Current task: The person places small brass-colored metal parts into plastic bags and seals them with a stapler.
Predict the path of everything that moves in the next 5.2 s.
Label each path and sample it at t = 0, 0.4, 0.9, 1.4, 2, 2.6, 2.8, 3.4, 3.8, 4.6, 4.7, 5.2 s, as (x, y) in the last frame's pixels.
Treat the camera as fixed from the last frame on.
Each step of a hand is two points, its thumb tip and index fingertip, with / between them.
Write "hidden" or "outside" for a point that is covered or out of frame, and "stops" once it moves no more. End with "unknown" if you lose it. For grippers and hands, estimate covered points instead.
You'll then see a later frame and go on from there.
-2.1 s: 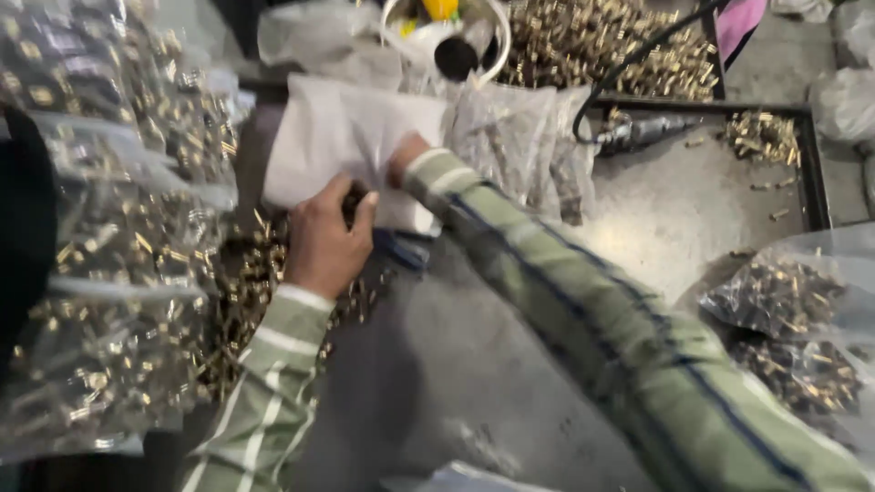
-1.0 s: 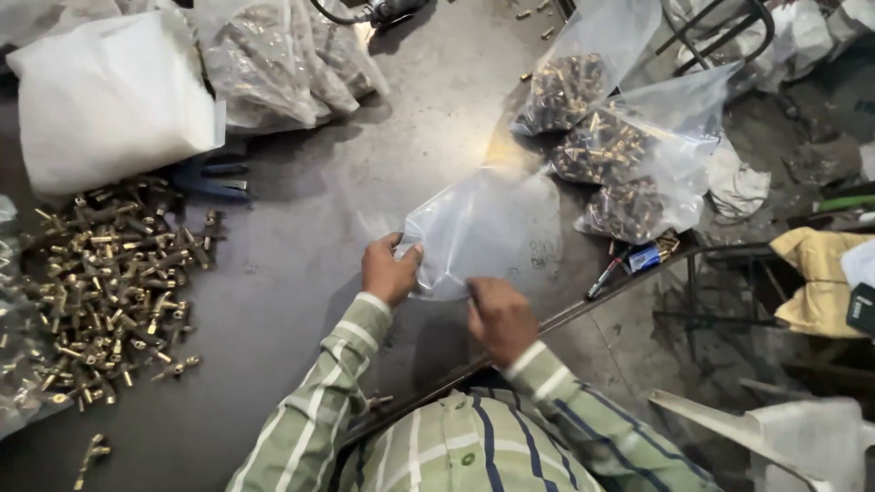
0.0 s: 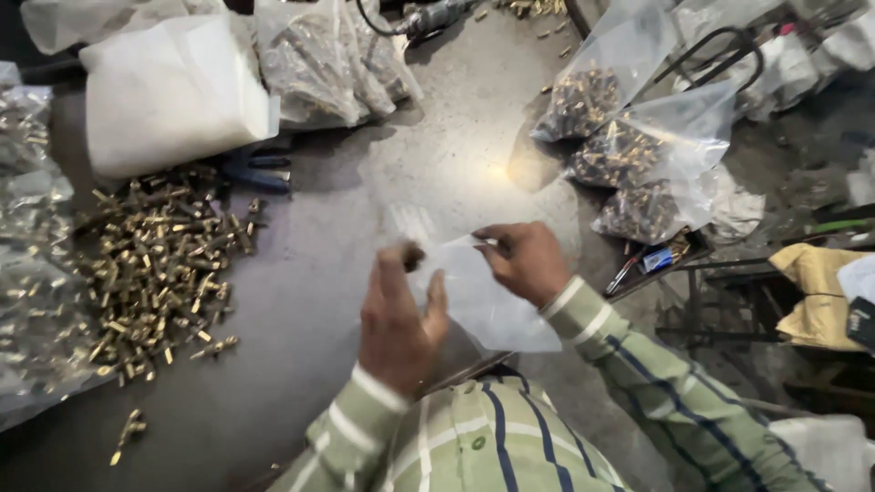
clear plastic bag: (489, 298) (535, 189) (480, 210) (516, 181) (510, 205) (494, 233) (511, 230) (500, 223) (482, 236) (493, 239) (497, 239) (478, 242)
blue stapler: (260, 171) (260, 171) (260, 171) (260, 171) (260, 171) (260, 171) (260, 171) (260, 171) (260, 171) (260, 171) (256, 157) (315, 170)
pile of brass parts: (161, 271) (161, 271) (161, 271) (161, 271) (161, 271) (161, 271) (161, 271) (161, 271) (176, 251) (277, 319) (279, 316) (247, 328)
left hand: (444, 277)/(419, 243) (479, 263)/(481, 235) (501, 233)/(483, 174) (519, 229)/(517, 193) (451, 241)/(443, 231) (434, 235)/(432, 233) (473, 257)/(454, 219) (368, 223)/(335, 191) (166, 182)/(110, 178) (181, 154)/(168, 137) (197, 147)/(175, 131) (340, 225)/(307, 201)
right hand: (477, 248)/(477, 233) (437, 277)/(429, 243) (528, 261)/(524, 239) (578, 228)/(594, 205) (570, 256)/(570, 248) (551, 270)/(542, 272) (530, 273)/(537, 268) (500, 268)/(483, 239) (474, 252)/(469, 229) (486, 229)/(486, 211) (489, 232)/(487, 211) (467, 227)/(472, 214)

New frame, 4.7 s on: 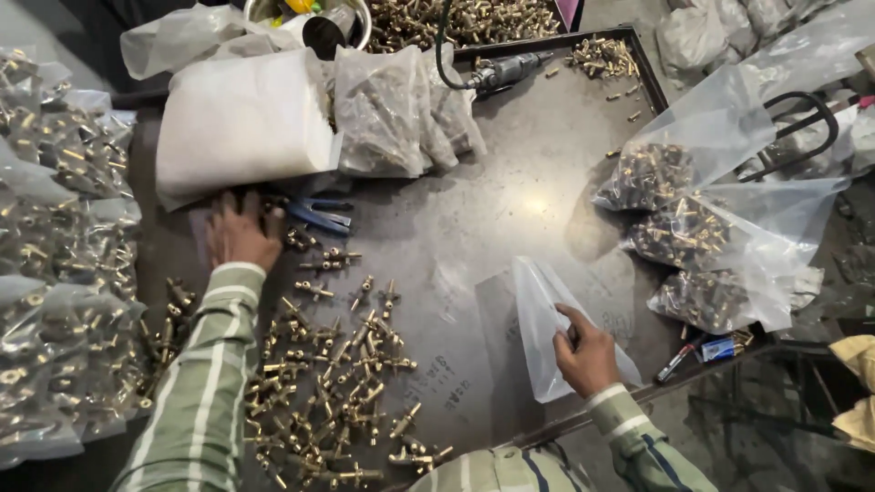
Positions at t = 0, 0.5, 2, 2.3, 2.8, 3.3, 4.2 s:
clear plastic bag: (558, 328) (536, 327) (589, 317) (589, 317) (589, 317) (590, 320) (614, 346)
blue stapler: (320, 215) (381, 238) stops
pile of brass parts: (325, 380) (300, 399) (299, 422) stops
handful of brass parts: hidden hidden (464, 333) (421, 386) (409, 450) (455, 432) hidden
left hand: (274, 212)/(255, 195) (408, 308)/(376, 278) (474, 347)/(474, 312) (433, 372)/(425, 368) (379, 421)/(420, 414) (435, 399)/(467, 393) (465, 469)/(417, 464)
right hand: (559, 331)/(557, 307) (537, 324)/(541, 308) (548, 423)/(544, 401) (499, 428)/(493, 394) (490, 416)/(489, 399) (583, 377)/(567, 348) (481, 431)/(473, 402)

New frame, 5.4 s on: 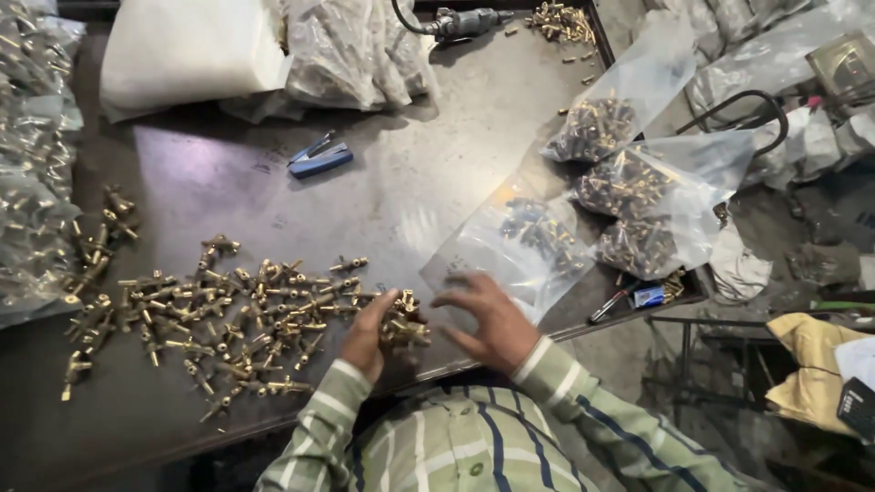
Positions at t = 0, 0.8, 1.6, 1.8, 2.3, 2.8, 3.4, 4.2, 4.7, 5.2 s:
clear plastic bag: (522, 246) (553, 242) (521, 244) (521, 244) (521, 244) (509, 242) (532, 239) stops
handful of brass parts: hidden hidden (341, 299) (357, 271) (376, 302) (487, 247) hidden hidden hidden hidden
handful of brass parts: hidden hidden hidden hidden hidden hidden (308, 335) (358, 287) (427, 249) (437, 316)
left hand: (385, 300)/(404, 301) (408, 304)/(399, 293) (342, 306)/(336, 283) (354, 263)/(348, 257) (364, 283)/(378, 279) (453, 242)/(467, 242) (322, 352)/(280, 335) (367, 283)/(348, 276) (443, 248)/(418, 252) (428, 281)/(448, 290)
right hand: (445, 328)/(444, 304) (509, 267)/(493, 245) (397, 290)/(405, 281) (368, 285)/(387, 275) (424, 300)/(430, 286) (528, 243)/(501, 210) (378, 332)/(375, 306) (416, 287)/(427, 265) (451, 308)/(447, 298) (515, 294)/(511, 317)

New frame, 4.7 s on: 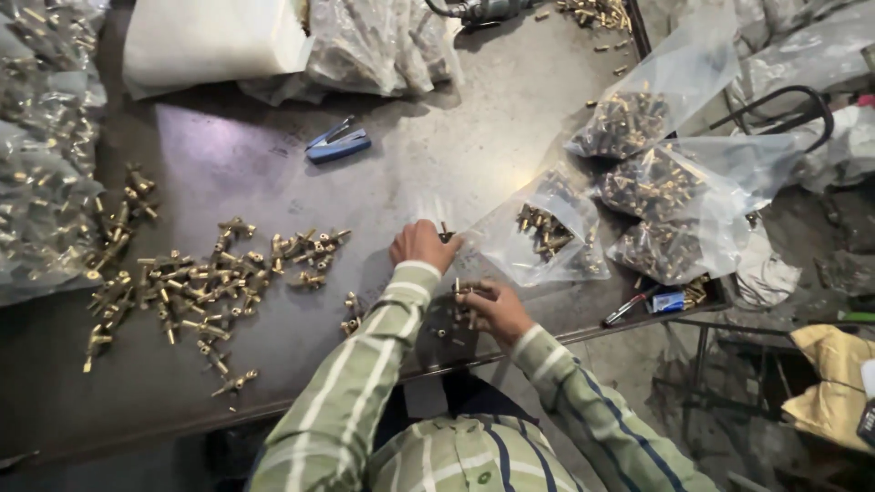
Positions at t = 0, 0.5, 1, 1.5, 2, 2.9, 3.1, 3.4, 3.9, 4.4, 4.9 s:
clear plastic bag: (544, 230) (544, 230) (544, 230) (544, 230) (544, 230) (558, 244) (556, 233) (556, 233) (556, 233) (556, 233) (544, 235)
handful of brass parts: (444, 239) (452, 307) hidden hidden hidden hidden hidden hidden hidden hidden hidden
handful of brass parts: hidden (379, 327) (379, 327) (354, 325) (360, 321) (549, 243) hidden hidden hidden hidden hidden
handful of brass parts: hidden hidden hidden hidden hidden hidden (332, 251) (344, 292) (315, 242) (334, 286) (469, 261)
left hand: (461, 239)/(434, 241) (445, 272)/(464, 282) (482, 286)/(472, 271) (364, 338)/(334, 313) (376, 330)/(364, 307) (517, 246)/(515, 237) (378, 278)/(369, 267) (350, 299)/(337, 284) (315, 241)/(297, 222) (323, 263)/(337, 262) (447, 237)/(476, 240)
right hand: (465, 300)/(461, 289) (533, 290)/(526, 313) (533, 303)/(531, 311) (457, 319)/(455, 312) (455, 304)/(467, 297) (564, 278)/(559, 300) (498, 285)/(498, 290) (411, 300)/(416, 282) (342, 239)/(339, 224) (432, 267)/(442, 274) (571, 241)/(557, 202)

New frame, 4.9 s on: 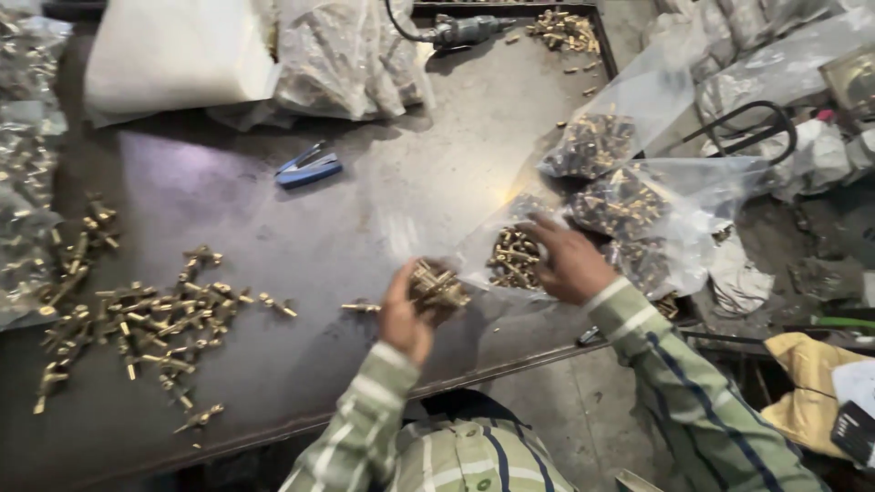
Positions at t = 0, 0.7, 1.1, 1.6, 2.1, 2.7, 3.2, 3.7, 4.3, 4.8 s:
clear plastic bag: (517, 253) (522, 246) (522, 246) (522, 246) (522, 246) (511, 242) (527, 231) (527, 231) (527, 231) (519, 245)
handful of brass parts: hidden (219, 318) (309, 327) (266, 270) (250, 351) (445, 270) hidden hidden hidden hidden
handful of brass parts: hidden hidden hidden hidden hidden (173, 356) (173, 356) (118, 406) (135, 422) (380, 329)
left hand: (414, 262)/(444, 263) (265, 332)/(213, 310) (324, 331)/(308, 321) (287, 267)/(270, 273) (215, 332)/(244, 322) (418, 240)/(445, 240) (281, 358)/(253, 345) (192, 368)/(147, 389) (210, 377)/(220, 362) (369, 289)/(395, 286)
right hand: (539, 261)/(523, 223) (365, 320)/(362, 296) (408, 285)/(412, 283) (421, 335)/(421, 307) (313, 307)/(309, 284) (525, 248)/(492, 210) (401, 248)/(409, 237) (255, 298)/(260, 281) (302, 312)/(315, 298) (525, 258)/(505, 230)

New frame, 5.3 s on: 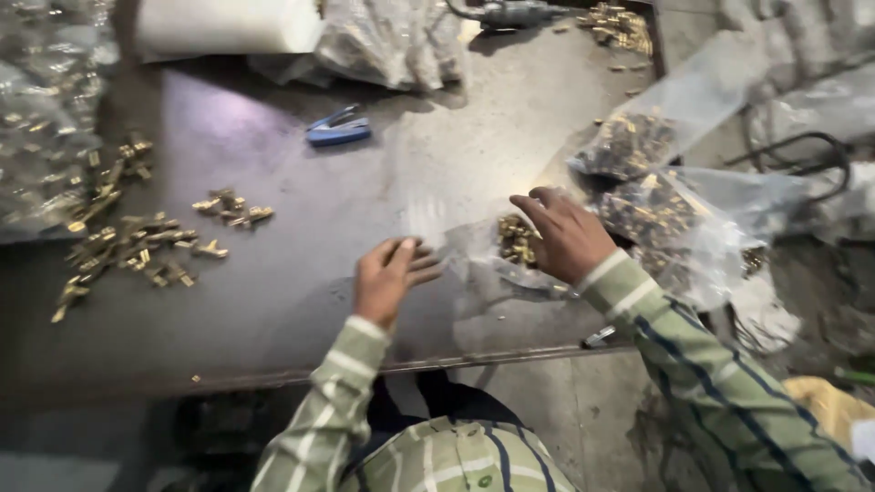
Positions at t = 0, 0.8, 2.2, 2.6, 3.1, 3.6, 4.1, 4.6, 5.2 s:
clear plastic bag: (526, 246) (487, 198) (487, 198) (487, 198) (536, 232) (540, 237) (523, 240) (521, 251) (573, 268)
pile of brass parts: (137, 243) (137, 243) (137, 243) (137, 243) (137, 243) (141, 221) (142, 157) (138, 142) (220, 132)
handful of brass parts: hidden (191, 242) (239, 275) (265, 268) (510, 232) hidden hidden hidden hidden
left hand: (407, 240)/(420, 239) (210, 245)/(167, 222) (210, 269)/(233, 259) (225, 249)/(259, 245) (477, 210)/(497, 222) (162, 264)/(77, 255) (170, 186)/(101, 167) (220, 188)/(161, 173) (521, 245)/(523, 223)
right hand: (537, 239)/(510, 199) (275, 197)/(270, 189) (234, 178)/(250, 163) (295, 234)/(308, 228) (533, 270)/(526, 275) (531, 275)/(531, 276) (512, 284)/(513, 282) (513, 299)/(512, 301) (563, 326)/(556, 325)

